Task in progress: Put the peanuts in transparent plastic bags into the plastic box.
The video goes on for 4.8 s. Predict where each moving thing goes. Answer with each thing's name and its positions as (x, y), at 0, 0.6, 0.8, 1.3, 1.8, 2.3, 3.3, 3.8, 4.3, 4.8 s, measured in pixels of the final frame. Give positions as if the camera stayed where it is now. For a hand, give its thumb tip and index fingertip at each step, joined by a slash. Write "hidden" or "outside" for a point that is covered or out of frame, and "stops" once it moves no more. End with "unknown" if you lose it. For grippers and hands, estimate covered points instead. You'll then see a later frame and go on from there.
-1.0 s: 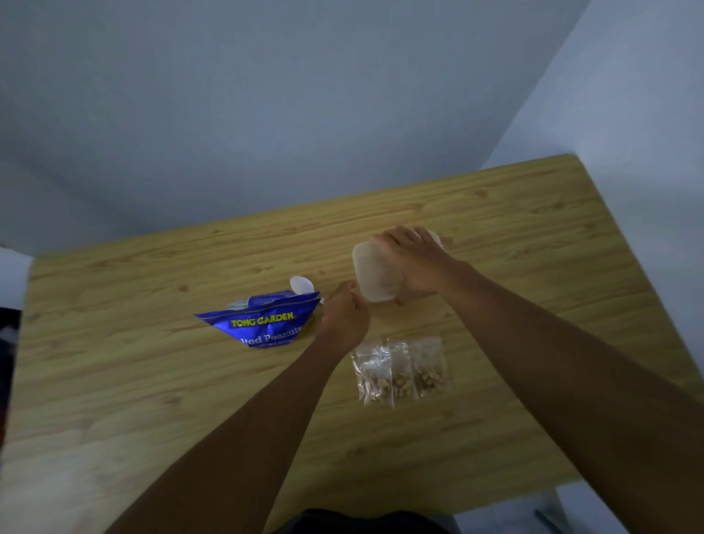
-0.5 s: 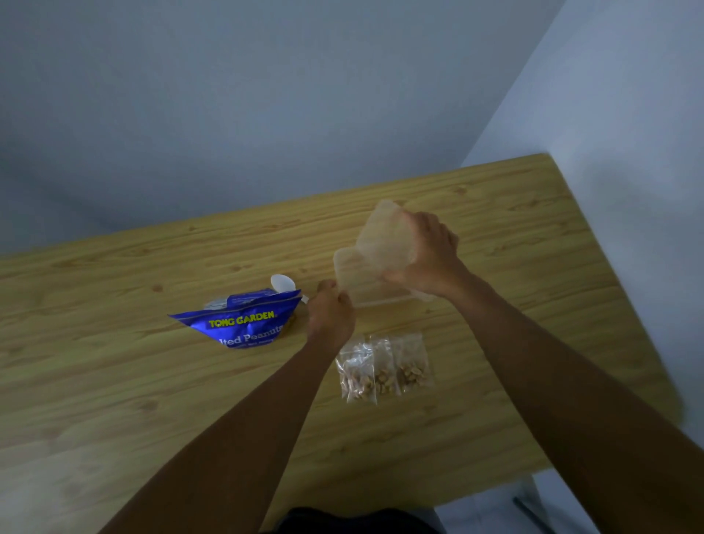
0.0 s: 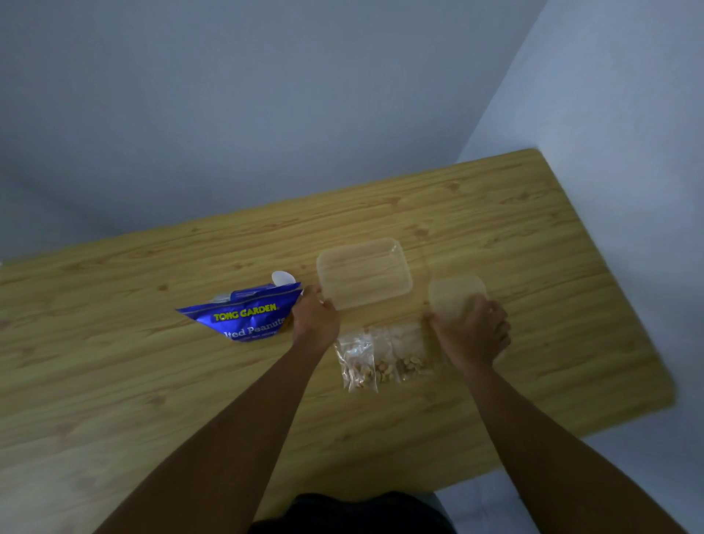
small clear bag of peanuts: (355, 358) (357, 362) (359, 361) (350, 354) (351, 270) (350, 276) (348, 282) (348, 282) (348, 282) hidden
small clear bag of peanuts: (409, 351) (390, 359) (389, 359) (387, 350) (384, 268) (374, 272) (380, 275) (380, 275) (380, 275) hidden
small clear bag of peanuts: hidden hidden hidden hidden (350, 348) (350, 348) (359, 357) (357, 363) (348, 371) (351, 289)
pair of clear peanut bags: hidden hidden hidden hidden (397, 352) (397, 352) (398, 359) (396, 365) (396, 380) (396, 298)
left hand: (329, 299)/(321, 288) (352, 348)/(349, 332) (352, 348)/(347, 346) (338, 341)/(346, 340) (341, 263)/(343, 250) (342, 281)/(340, 254) (356, 360)/(351, 324) (352, 364)/(348, 352) (353, 363)/(343, 368) (331, 281)/(351, 282)
right hand: (425, 314)/(474, 302) (379, 341)/(385, 335) (383, 349)/(387, 346) (387, 325)/(393, 327) (395, 249)/(391, 252) (383, 265)/(382, 247) (400, 345)/(398, 339) (393, 350)/(392, 333) (404, 364)/(405, 364) (394, 297)/(393, 285)

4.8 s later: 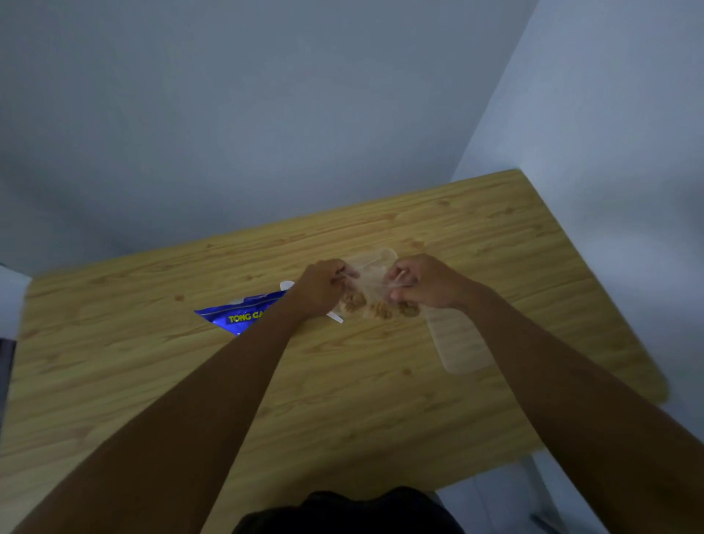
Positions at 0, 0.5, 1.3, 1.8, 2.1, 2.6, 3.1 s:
translucent plastic lid: (460, 330) (460, 330) (460, 330) (458, 326) (456, 331) (414, 287) (362, 282)
pair of clear peanut bags: (394, 297) (376, 278) stops
left hand: (334, 284)/(353, 284) (347, 275)/(350, 263) (349, 306)/(352, 294) (366, 307)/(373, 296) (364, 332)/(371, 320) (336, 324)/(326, 304) (335, 319)/(337, 297)
right hand: (392, 297)/(390, 286) (377, 271)/(366, 262) (378, 290)/(377, 288) (425, 326)/(463, 300) (430, 348)/(472, 332) (403, 311)/(425, 275) (380, 307)/(357, 252)

